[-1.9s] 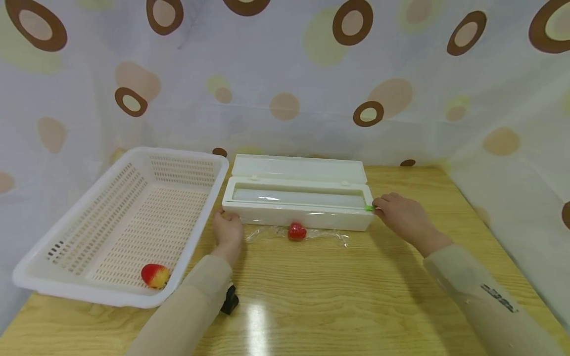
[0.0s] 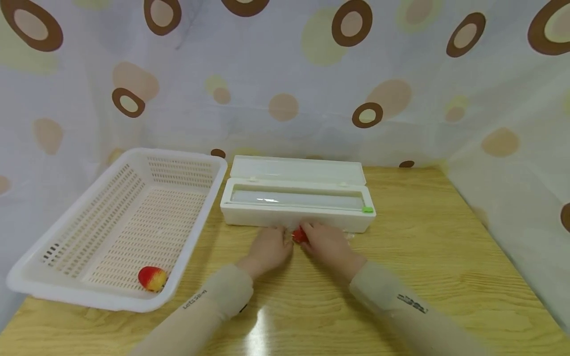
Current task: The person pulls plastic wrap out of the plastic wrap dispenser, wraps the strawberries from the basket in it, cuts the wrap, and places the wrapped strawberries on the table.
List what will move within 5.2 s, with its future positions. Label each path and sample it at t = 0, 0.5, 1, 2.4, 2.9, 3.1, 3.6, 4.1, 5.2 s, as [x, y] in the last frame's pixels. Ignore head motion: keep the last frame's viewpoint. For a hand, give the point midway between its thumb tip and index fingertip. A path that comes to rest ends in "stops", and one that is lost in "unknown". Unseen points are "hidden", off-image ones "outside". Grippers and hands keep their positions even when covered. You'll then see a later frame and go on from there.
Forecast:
red strawberry: [299, 235] [301, 226] [289, 209] [304, 224] [298, 216] [298, 215] [302, 215] [327, 213] [390, 220]
sheet of clear plastic wrap: [296, 235] [298, 225] [296, 222] [303, 223] [300, 214] [300, 214] [302, 214] [328, 212] [390, 220]
left hand: [294, 234] [306, 220] [294, 205] [307, 213] [304, 210] [304, 210] [307, 210] [303, 205] [263, 202]
right hand: [307, 235] [306, 225] [307, 234] [311, 210] [306, 211] [306, 211] [309, 211] [336, 206] [395, 207]

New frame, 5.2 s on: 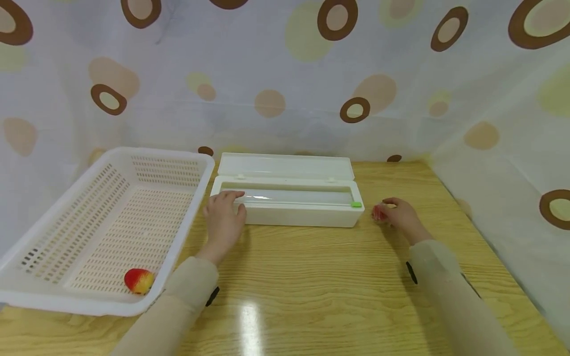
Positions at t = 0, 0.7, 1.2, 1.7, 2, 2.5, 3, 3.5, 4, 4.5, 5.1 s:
sheet of clear plastic wrap: hidden hidden [294, 198] [296, 196] [296, 194] [296, 190] [297, 187] [298, 185] [300, 186] [297, 188] [309, 193]
left hand: [252, 199] [249, 201] [256, 198] [254, 194] [253, 190] [251, 185] [248, 175] [246, 169] [245, 172] [240, 184] [274, 209]
right hand: [383, 201] [350, 204] [350, 204] [349, 192] [350, 189] [353, 181] [357, 177] [361, 174] [369, 174] [371, 179] [374, 178]

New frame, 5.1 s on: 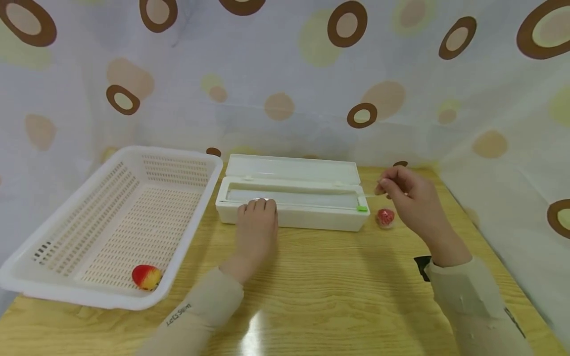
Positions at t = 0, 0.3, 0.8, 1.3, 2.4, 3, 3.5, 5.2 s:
sheet of clear plastic wrap: [316, 195] [314, 191] [316, 190] [305, 204] [291, 253] [291, 255] [292, 256] [287, 264]
left hand: [280, 210] [263, 200] [268, 201] [241, 215] [236, 287] [238, 289] [238, 288] [161, 252]
right hand: [381, 182] [383, 179] [395, 178] [395, 200] [360, 301] [354, 302] [360, 308] [359, 312]

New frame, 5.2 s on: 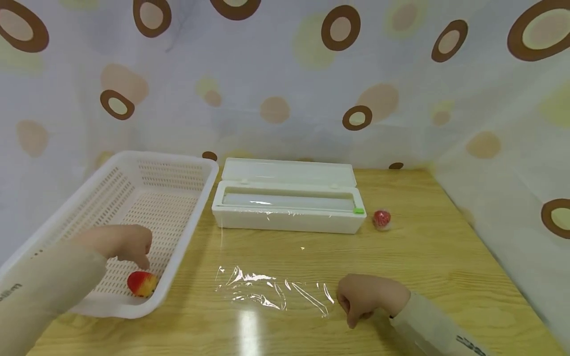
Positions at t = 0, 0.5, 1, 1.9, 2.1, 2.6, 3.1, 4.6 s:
red and yellow strawberry: [142, 284] [141, 245] [138, 202] [297, 262] [298, 263] [293, 261] stops
sheet of clear plastic wrap: [285, 267] [286, 266] [286, 267] [298, 270] [299, 270] [296, 263] [295, 252] [295, 244]
right hand: [357, 314] [357, 314] [358, 314] [358, 314] [359, 315] [355, 307] [345, 272] [343, 251]

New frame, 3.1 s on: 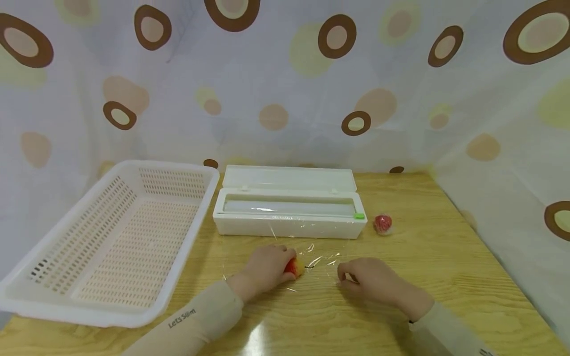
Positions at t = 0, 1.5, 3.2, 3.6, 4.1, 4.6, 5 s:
sheet of clear plastic wrap: [296, 257] [296, 249] [294, 250] [295, 249] [294, 250] stops
left hand: [300, 264] [293, 265] [296, 265] [297, 264] [294, 254] [291, 265] [291, 263]
right hand: [346, 278] [344, 256] unknown

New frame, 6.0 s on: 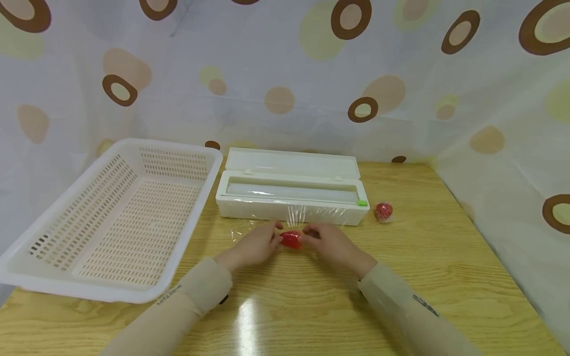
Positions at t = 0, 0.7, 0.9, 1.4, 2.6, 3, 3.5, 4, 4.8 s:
red and yellow strawberry: [292, 239] [293, 235] [294, 235] [295, 231] stops
right hand: [305, 237] [309, 232] [308, 232] [320, 226] [321, 227] stops

